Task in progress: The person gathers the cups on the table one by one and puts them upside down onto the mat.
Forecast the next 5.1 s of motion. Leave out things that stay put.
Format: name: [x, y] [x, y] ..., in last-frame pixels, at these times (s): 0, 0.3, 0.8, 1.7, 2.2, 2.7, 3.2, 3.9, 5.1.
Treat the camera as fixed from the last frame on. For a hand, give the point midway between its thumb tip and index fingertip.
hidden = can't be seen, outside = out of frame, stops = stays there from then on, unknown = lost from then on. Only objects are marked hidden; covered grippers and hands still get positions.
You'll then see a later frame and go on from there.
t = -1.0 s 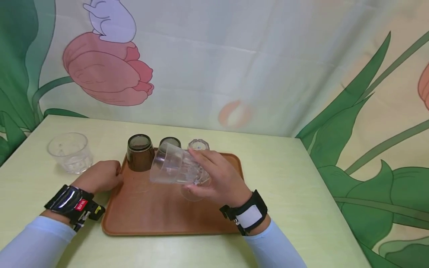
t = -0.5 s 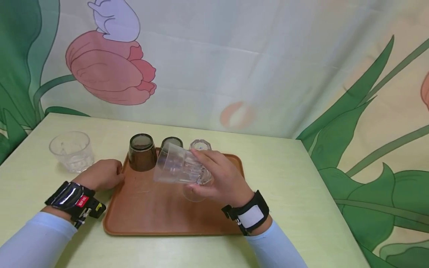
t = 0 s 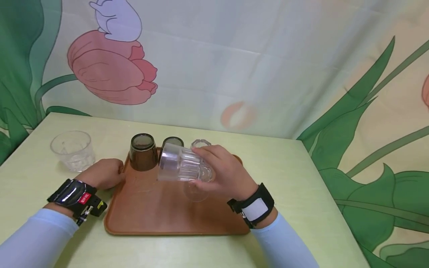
clear faceted glass: [184, 165] [181, 163] [178, 165] [167, 166] [165, 172] [167, 176] [167, 178] stops
right hand: [191, 163] [188, 161] [186, 161] [172, 160] [167, 164] [166, 166] [166, 167] stops

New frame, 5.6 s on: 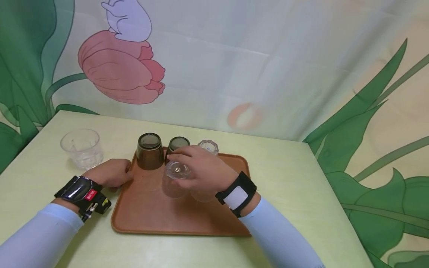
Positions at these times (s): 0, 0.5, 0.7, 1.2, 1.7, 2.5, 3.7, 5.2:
left hand: [135, 172] [135, 172] [135, 172] [136, 172] [135, 171] [182, 149] [188, 154] [188, 155]
right hand: [172, 166] [181, 161] [185, 160] [192, 156] [195, 156] [201, 152] [198, 155] [196, 156]

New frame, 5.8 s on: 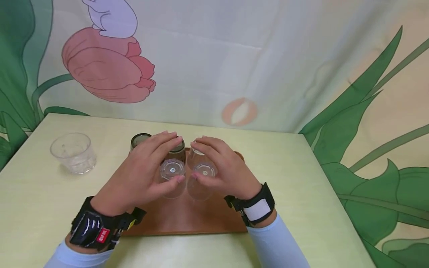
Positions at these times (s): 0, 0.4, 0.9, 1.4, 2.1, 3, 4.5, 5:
left hand: [181, 157] [183, 151] [181, 152] [182, 154] [171, 142] [152, 138] [117, 136] [102, 132]

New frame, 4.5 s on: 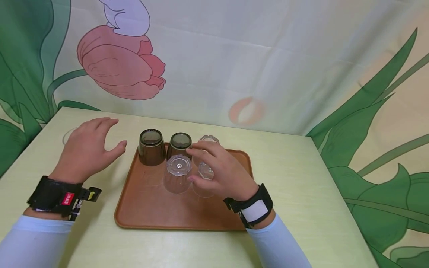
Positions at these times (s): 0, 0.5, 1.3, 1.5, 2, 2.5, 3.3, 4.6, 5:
clear faceted glass: [71, 139] [71, 139] [71, 139] [71, 139] [90, 145] [90, 147] [91, 146] hidden hidden
left hand: [127, 133] [112, 128] [107, 130] [109, 132] [109, 133] [111, 136] [107, 134] [117, 131] [129, 136]

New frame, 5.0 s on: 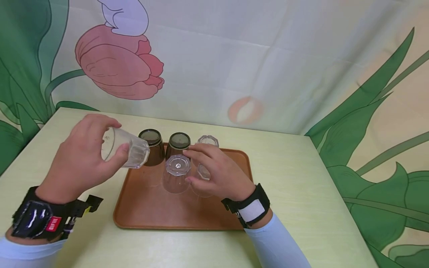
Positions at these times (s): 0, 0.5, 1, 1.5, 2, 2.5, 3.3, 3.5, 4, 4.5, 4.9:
clear faceted glass: [125, 148] [147, 156] [168, 164] [172, 168] [174, 167] [173, 165] stops
left hand: [127, 137] [144, 144] [160, 152] [166, 156] [168, 158] [166, 156] [154, 150] [150, 148] [139, 157] [135, 161] [134, 167]

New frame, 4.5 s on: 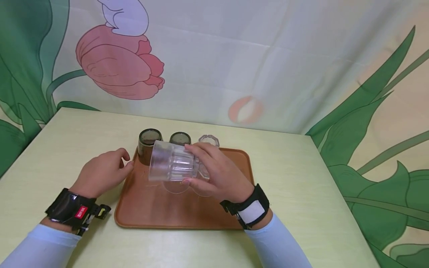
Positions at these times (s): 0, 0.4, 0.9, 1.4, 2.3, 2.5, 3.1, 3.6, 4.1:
clear faceted glass: [174, 162] [173, 163] [172, 163] [170, 166] [163, 161] [160, 161] [151, 159] [149, 163] [147, 166]
left hand: [135, 161] [135, 166] [133, 172] stops
right hand: [184, 161] [184, 162] [182, 162] [179, 164] [174, 159] [168, 158] [156, 153] [150, 155] [145, 156]

